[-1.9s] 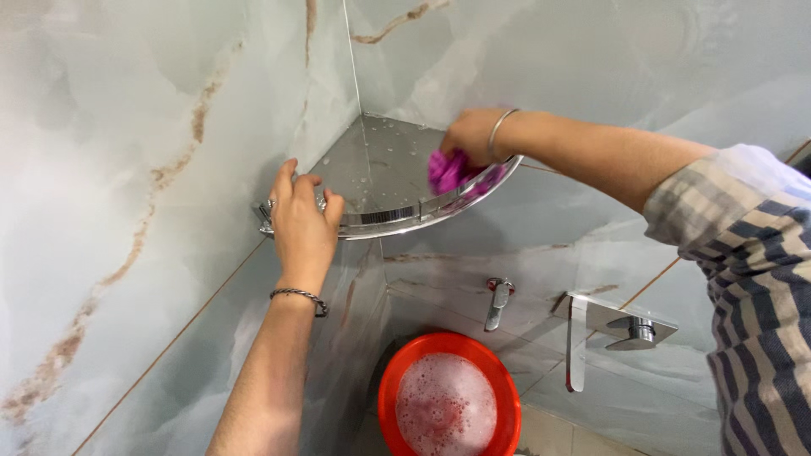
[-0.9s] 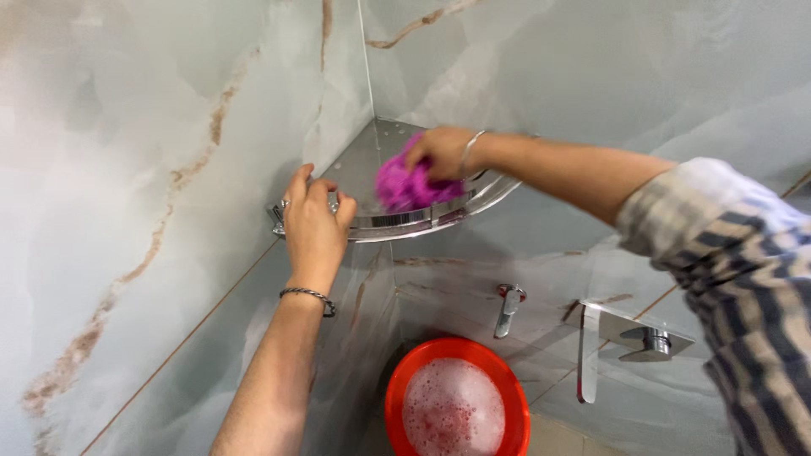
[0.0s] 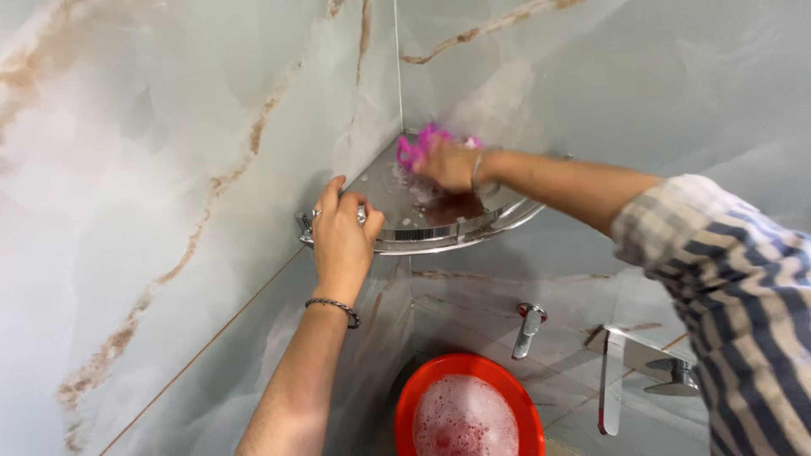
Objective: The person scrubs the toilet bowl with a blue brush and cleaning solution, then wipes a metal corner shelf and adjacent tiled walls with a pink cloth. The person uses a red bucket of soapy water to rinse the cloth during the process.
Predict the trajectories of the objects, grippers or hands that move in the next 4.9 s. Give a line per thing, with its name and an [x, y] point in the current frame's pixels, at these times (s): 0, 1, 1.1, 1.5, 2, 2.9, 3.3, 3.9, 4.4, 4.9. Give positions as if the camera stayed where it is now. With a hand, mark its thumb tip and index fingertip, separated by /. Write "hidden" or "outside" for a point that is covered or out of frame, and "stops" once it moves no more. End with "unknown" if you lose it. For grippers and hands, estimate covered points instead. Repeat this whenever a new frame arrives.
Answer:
pink cloth: [424, 147] [424, 209] [427, 203] [378, 196] [347, 215] [400, 233] [454, 207] [459, 208] [555, 138] [576, 162]
left hand: [373, 210]/[363, 207] [324, 232]/[289, 200] [311, 240]/[280, 210] [286, 276]/[265, 247] [300, 278]/[284, 256] [327, 267]/[322, 251] [377, 238]/[375, 224] [435, 235]/[432, 230] stops
right hand: [411, 171]/[402, 145] [445, 224]/[435, 227] [451, 221]/[443, 222] [375, 172]/[359, 167] [317, 227]/[330, 204] [394, 232]/[397, 223] [442, 189]/[460, 206] [448, 196]/[467, 204] [589, 104]/[570, 120] [570, 169]/[568, 173]

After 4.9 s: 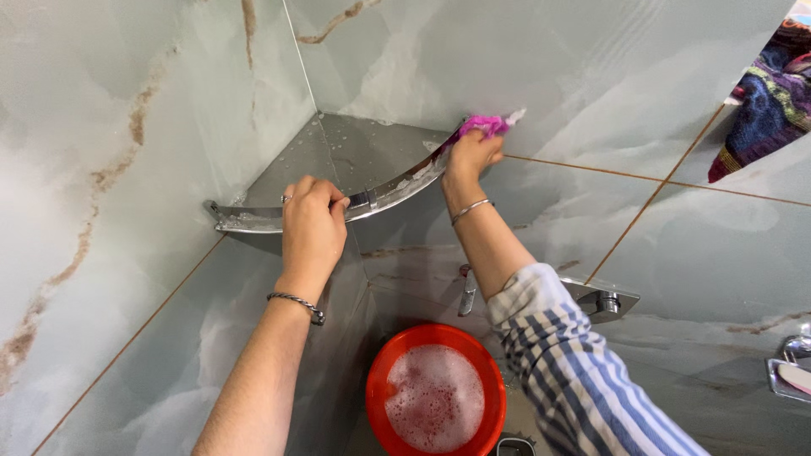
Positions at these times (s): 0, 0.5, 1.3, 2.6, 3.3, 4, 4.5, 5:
pink cloth: [483, 127] [476, 138] [395, 214] [438, 180] [339, 167] [263, 188] [330, 180] [242, 196]
left hand: [344, 203]/[339, 204] [344, 204]/[339, 204] [342, 203]/[338, 205] [343, 206]/[338, 207] [292, 223]/[285, 211] [279, 221]/[274, 199] [207, 270]/[198, 254] [202, 288]/[198, 275]
right hand: [478, 133]/[478, 138] [470, 138]/[476, 144] [423, 183]/[415, 182] [448, 153]/[443, 151] [360, 191]/[338, 187] [287, 184]/[272, 171] [350, 190]/[342, 188] [258, 215]/[255, 187]

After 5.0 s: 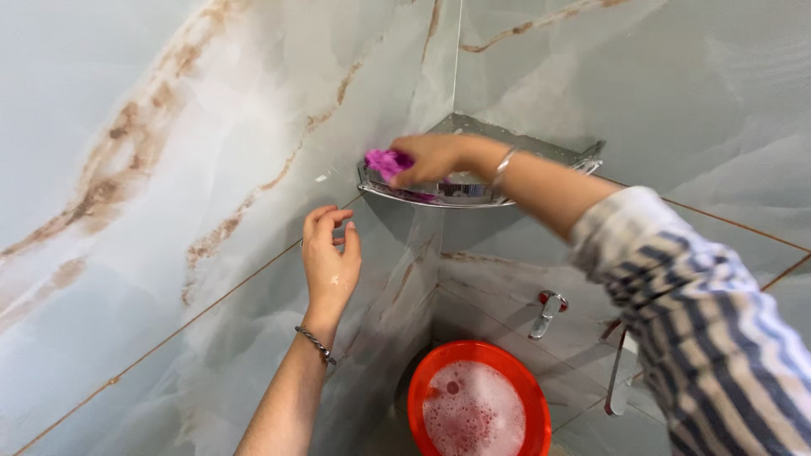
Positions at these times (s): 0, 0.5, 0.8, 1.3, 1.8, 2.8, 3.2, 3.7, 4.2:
pink cloth: [389, 163] [413, 171] [445, 176] [412, 154] [354, 184] [368, 189] [453, 207] [493, 164] [453, 170]
left hand: [350, 225]/[349, 214] [378, 219]/[378, 211] [368, 216]/[368, 207] [384, 215]/[384, 206] [373, 220]/[372, 211] [376, 227]/[365, 209] [379, 228]/[373, 211] [379, 207]/[373, 192] [432, 180]/[425, 162]
right hand: [399, 181]/[399, 160] [407, 192]/[410, 183] [441, 204]/[445, 195] [412, 163]/[412, 160] [366, 193]/[378, 168] [379, 176]/[382, 172] [479, 206]/[462, 181] [504, 102]/[494, 100] [476, 185]/[477, 181]

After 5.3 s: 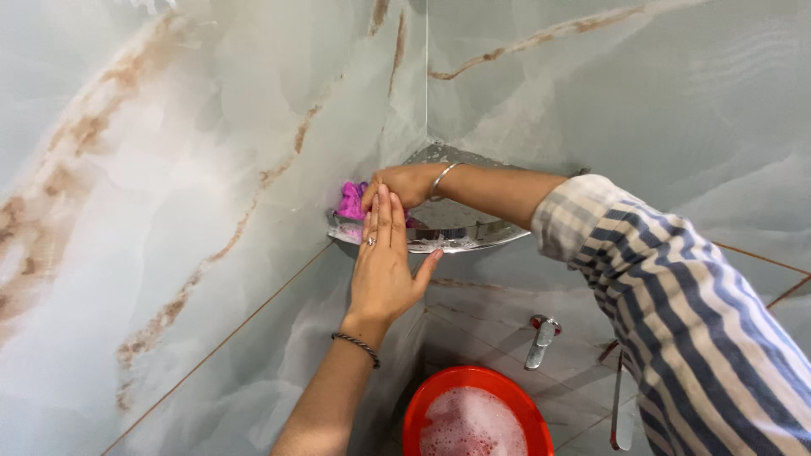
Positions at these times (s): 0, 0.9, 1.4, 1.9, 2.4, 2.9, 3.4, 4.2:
pink cloth: [359, 201] [508, 184] [572, 257] [532, 269] [493, 281] [454, 293] [496, 267] [559, 226]
left hand: [437, 250]/[389, 192] [432, 246]/[393, 198] [493, 224]/[481, 192] stops
right hand: [386, 217]/[374, 217] [516, 185]/[508, 183] [597, 251]/[584, 233] [469, 226]/[460, 206] [458, 199]/[441, 187] [458, 244]/[434, 233] [479, 214]/[460, 204] [559, 207]/[556, 202]

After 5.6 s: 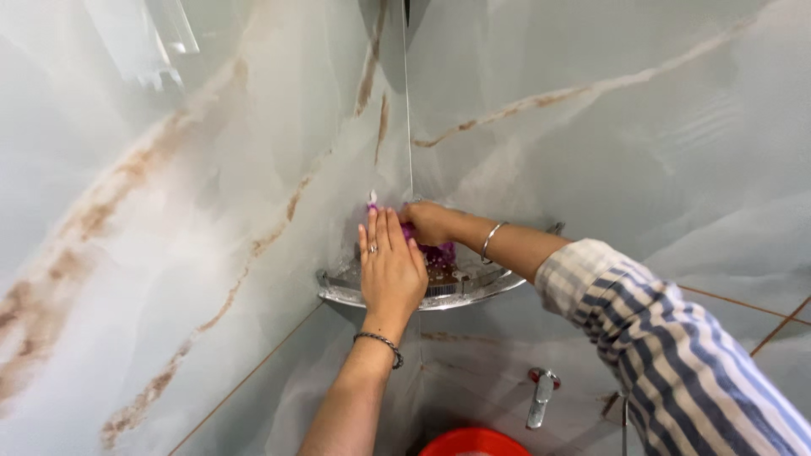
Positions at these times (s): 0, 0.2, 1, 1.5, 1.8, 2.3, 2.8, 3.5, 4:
pink cloth: [416, 238] [419, 227] outside outside outside outside outside outside [425, 44]
left hand: [412, 242]/[389, 210] [414, 240]/[390, 210] outside outside outside outside outside outside outside
right hand: [406, 236]/[400, 228] [417, 224]/[412, 218] outside outside outside outside outside outside [421, 32]/[429, 20]

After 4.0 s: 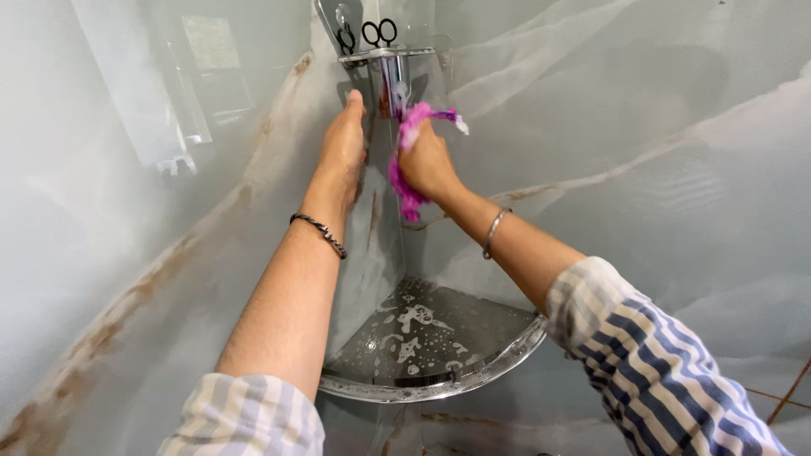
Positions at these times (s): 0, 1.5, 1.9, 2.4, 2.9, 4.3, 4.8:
pink cloth: [411, 149] [405, 225] [357, 189] [321, 160] [307, 110] [82, 22] outside
left hand: [353, 94]/[360, 105] [324, 279]/[314, 252] [356, 344]/[335, 308] [355, 339]/[324, 299] outside outside unknown
right hand: [406, 141]/[413, 130] [411, 196]/[419, 197] [349, 217]/[348, 178] [302, 190]/[300, 154] [248, 120]/[251, 83] [9, 35]/[26, 27] outside

